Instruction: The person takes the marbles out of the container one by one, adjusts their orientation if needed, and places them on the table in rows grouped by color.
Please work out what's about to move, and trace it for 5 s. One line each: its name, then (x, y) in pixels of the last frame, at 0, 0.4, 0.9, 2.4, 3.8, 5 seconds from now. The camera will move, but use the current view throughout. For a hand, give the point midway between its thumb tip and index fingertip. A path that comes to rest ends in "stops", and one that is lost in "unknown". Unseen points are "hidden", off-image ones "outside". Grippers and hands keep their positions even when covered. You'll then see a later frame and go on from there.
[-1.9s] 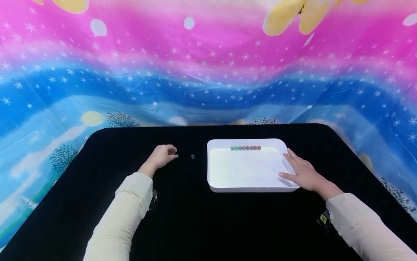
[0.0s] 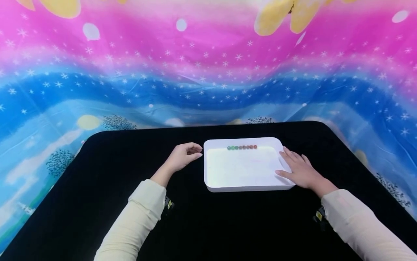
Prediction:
left hand: (203, 153) (214, 153) (220, 152) (228, 146) (230, 148) (231, 150)

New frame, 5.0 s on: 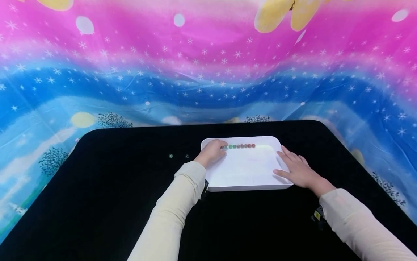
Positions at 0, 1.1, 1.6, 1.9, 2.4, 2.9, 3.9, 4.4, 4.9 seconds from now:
pale green glass marble: (225, 147) (223, 148) (223, 148) (223, 147) (222, 145) (218, 147) (196, 148) (187, 150) (175, 151)
left hand: (229, 149) (227, 149) (227, 149) (227, 148) (225, 146) (222, 147) (199, 149) (190, 150) (178, 152)

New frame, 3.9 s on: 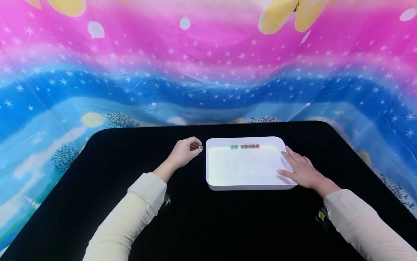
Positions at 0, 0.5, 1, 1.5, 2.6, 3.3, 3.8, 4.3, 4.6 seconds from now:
pale green glass marble: (201, 147) (192, 150) (180, 150) (170, 150) (159, 153) stops
left hand: (204, 148) (194, 150) (183, 151) (173, 151) (161, 154) stops

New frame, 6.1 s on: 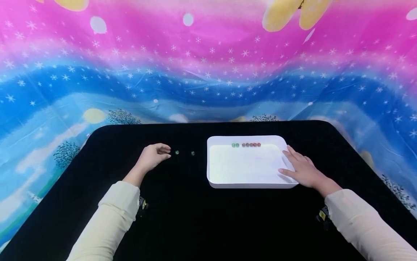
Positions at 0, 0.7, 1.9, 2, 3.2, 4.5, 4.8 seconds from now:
left hand: (171, 153) (188, 151) (220, 152) (221, 152) (230, 146) (237, 143) (237, 143)

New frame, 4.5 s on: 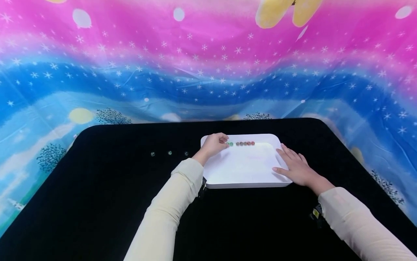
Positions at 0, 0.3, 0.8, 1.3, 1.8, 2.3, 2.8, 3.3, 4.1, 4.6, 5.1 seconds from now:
green glass marble: (227, 144) (227, 144) (227, 144) (227, 144) (227, 143) (228, 145) (228, 147) (229, 148) (228, 147) (227, 149) (225, 153)
left hand: (231, 142) (231, 142) (230, 143) (230, 144) (231, 144) (229, 146) (232, 148) (232, 150) (231, 148) (230, 151) (228, 154)

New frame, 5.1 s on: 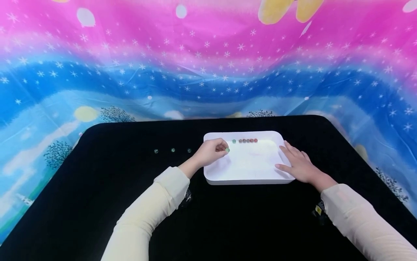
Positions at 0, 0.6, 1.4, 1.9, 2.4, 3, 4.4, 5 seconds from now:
green glass marble: (227, 150) (213, 151) (189, 149) (173, 148) (157, 147) (146, 147) (142, 151) (142, 150)
left hand: (230, 151) (216, 153) (192, 150) (174, 148) (159, 147) (147, 147) (142, 150) (142, 150)

